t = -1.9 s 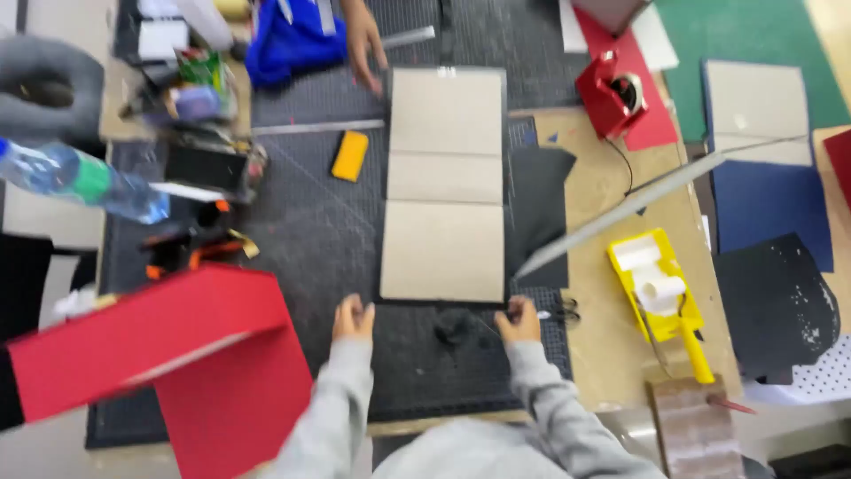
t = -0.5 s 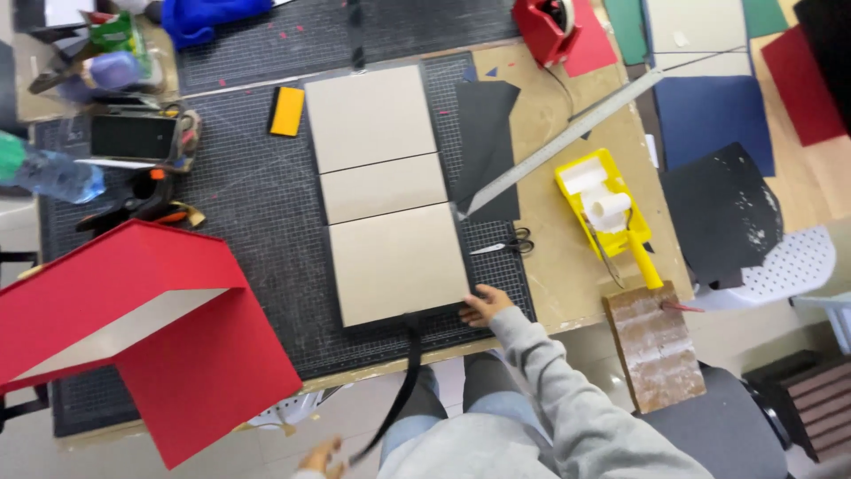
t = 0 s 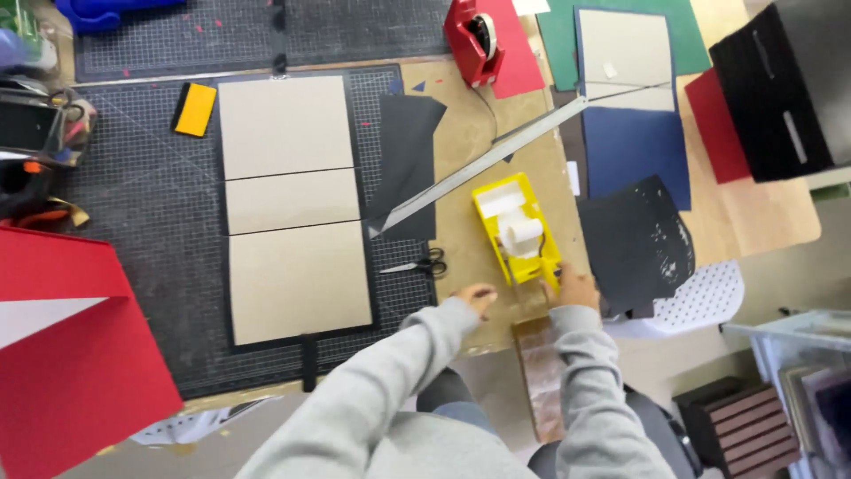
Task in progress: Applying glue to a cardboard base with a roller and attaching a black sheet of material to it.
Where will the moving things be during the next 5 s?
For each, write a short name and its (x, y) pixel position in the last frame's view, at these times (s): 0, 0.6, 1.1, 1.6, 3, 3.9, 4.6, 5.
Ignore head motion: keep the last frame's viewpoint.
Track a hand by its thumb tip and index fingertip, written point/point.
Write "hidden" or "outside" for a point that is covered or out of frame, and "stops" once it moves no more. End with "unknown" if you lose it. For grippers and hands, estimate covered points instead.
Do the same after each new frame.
glue roller with yellow handle: (543, 258) (547, 243) (541, 219) (550, 247) (381, 312) (339, 262) (380, 346) (377, 349)
yellow glue tray: (516, 229) (535, 233) stops
left hand: (493, 295)/(490, 288) (520, 272)/(513, 270) (516, 273)/(509, 272) (523, 273)/(516, 274) (318, 333)/(303, 295) (330, 352)/(317, 311) (326, 368)/(311, 321) (323, 368)/(311, 323)
right hand: (540, 280)/(557, 265) (549, 261)/(552, 245) (547, 239)/(548, 223) (559, 269)/(560, 254) (387, 354)/(386, 321) (337, 294)/(344, 270) (381, 382)/(386, 351) (375, 386)/(378, 357)

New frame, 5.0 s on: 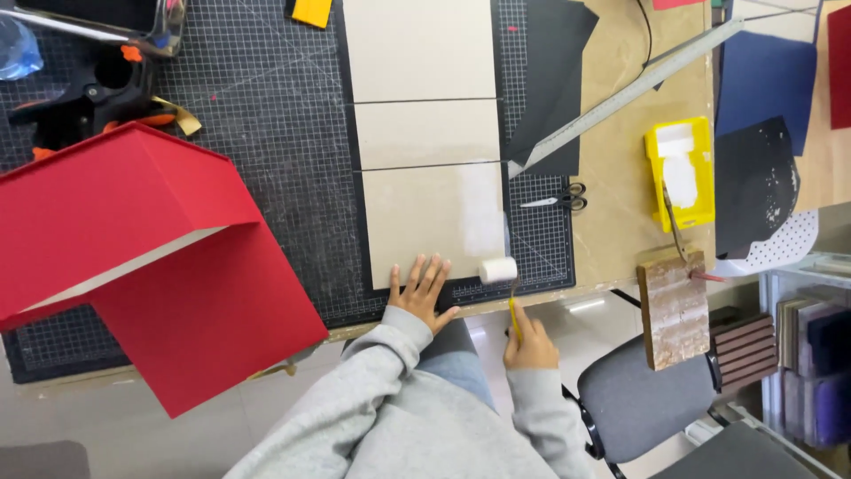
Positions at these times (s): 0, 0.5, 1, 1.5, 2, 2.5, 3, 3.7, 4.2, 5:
glue roller with yellow handle: (511, 293) (510, 282) (509, 282) (506, 224) (505, 250) (507, 256) (494, 222) (482, 297) (641, 230) (696, 213)
left hand: (457, 310)/(448, 265) (459, 311)/(448, 265) (458, 311)/(447, 265) (458, 312)/(447, 266) (457, 313)/(445, 266) (457, 314)/(445, 266) (456, 312)/(446, 266) (456, 311)/(441, 277) (451, 305)/(441, 272) (652, 219)/(633, 221)
right hand: (511, 328)/(513, 300) (510, 323)/(513, 296) (511, 323)/(514, 296) (507, 257)/(507, 230) (505, 281)/(508, 250) (506, 294)/(511, 265) (493, 268)/(494, 242) (482, 326)/(482, 292) (624, 258)/(649, 236) (705, 238)/(706, 223)

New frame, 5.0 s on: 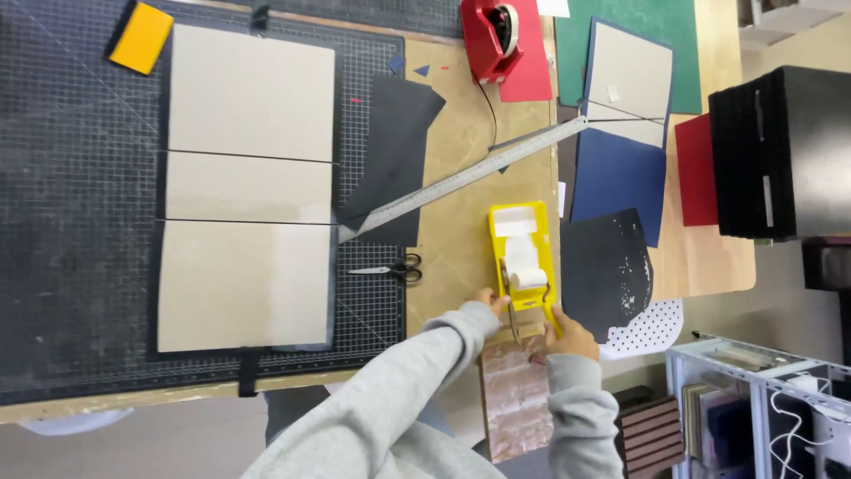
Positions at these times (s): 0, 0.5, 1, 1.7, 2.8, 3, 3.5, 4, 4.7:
glue roller with yellow handle: (543, 298) (536, 249) (546, 271) (469, 286) (254, 266) (232, 335) (211, 286) (206, 239) (253, 269)
left hand: (510, 298)/(499, 299) (507, 296)/(500, 299) (504, 295)/(499, 298) (265, 327)/(252, 303) (208, 426)/(217, 367) (215, 433)/(225, 372) (213, 434)/(228, 376) (217, 433)/(227, 370) (219, 429)/(231, 366)
right hand: (548, 325)/(553, 309) (542, 277)/(546, 264) (548, 297)/(553, 282) (471, 317)/(476, 297) (248, 307)/(264, 285) (235, 361)/(242, 339) (208, 319)/(220, 295) (205, 277)/(211, 258) (254, 314)/(261, 277)

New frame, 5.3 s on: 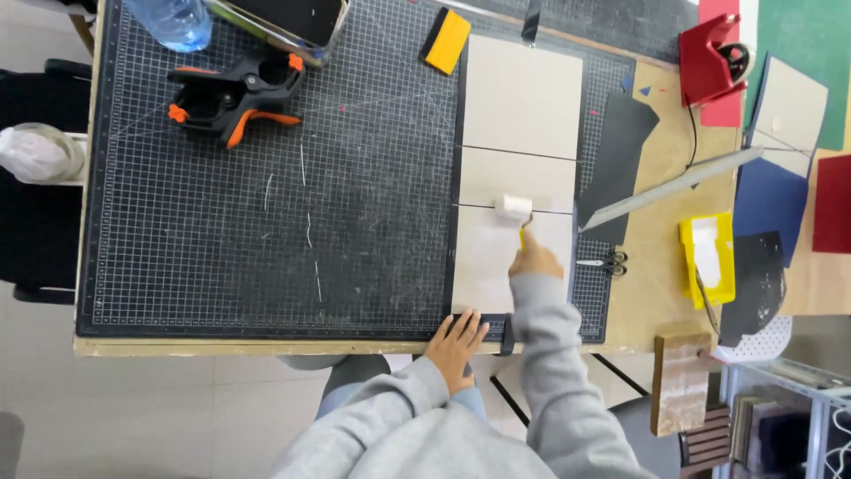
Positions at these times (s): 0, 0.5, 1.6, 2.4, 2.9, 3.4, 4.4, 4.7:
glue roller with yellow handle: (523, 224) (532, 255) (527, 303) (567, 217) (579, 213) (541, 213) (501, 203) (499, 203)
left hand: (475, 379)/(489, 330) (471, 375)/(483, 323) (475, 374)/(481, 320) (498, 327)/(439, 304) (497, 327)/(439, 304) (500, 327)/(442, 303) stops
right hand: (522, 267)/(523, 245) (531, 286)/(532, 264) (523, 328)/(527, 302) (593, 227)/(580, 214) (598, 218)/(582, 206) (564, 223)/(551, 210) (525, 215)/(512, 202) (525, 214)/(513, 202)

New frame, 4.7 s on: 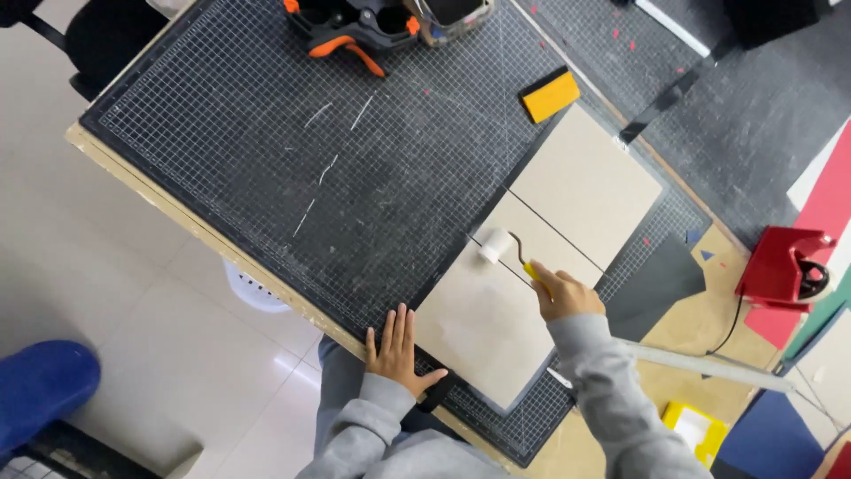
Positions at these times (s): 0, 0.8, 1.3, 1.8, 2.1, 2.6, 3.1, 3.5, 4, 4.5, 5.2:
glue roller with yellow handle: (516, 255) (578, 308) (599, 327) (585, 319) (581, 339) (476, 304) (452, 311) (447, 304) (484, 290) (429, 323) (454, 295)
left hand: (449, 372)/(410, 313) (449, 371)/(411, 310) (446, 368)/(409, 309) (444, 369)/(406, 308) (441, 369)/(402, 308) (379, 385)/(408, 342) (349, 380)/(404, 347) (348, 382)/(401, 349) (349, 380)/(403, 349) (355, 386)/(404, 349) (357, 394)/(405, 352)
right hand: (533, 280)/(529, 263) (599, 335)/(594, 314) (614, 349)/(611, 329) (602, 350)/(602, 330) (575, 376)/(588, 354) (467, 337)/(482, 315) (424, 338)/(444, 319) (411, 338)/(439, 316) (463, 323)/(492, 312) (405, 349)/(430, 337) (435, 321)/(455, 307)

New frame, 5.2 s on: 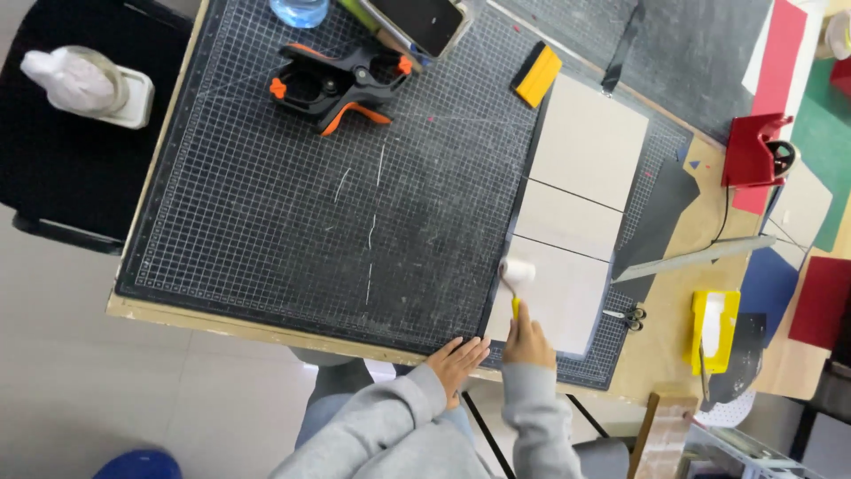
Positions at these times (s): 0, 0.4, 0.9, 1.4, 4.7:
glue roller with yellow handle: (515, 290) (516, 259) (499, 327) (507, 298) (557, 309)
right hand: (510, 320)/(519, 300) (513, 296)/(519, 280) (497, 354)/(505, 335) (500, 328)/(507, 313) (576, 323)/(570, 309)

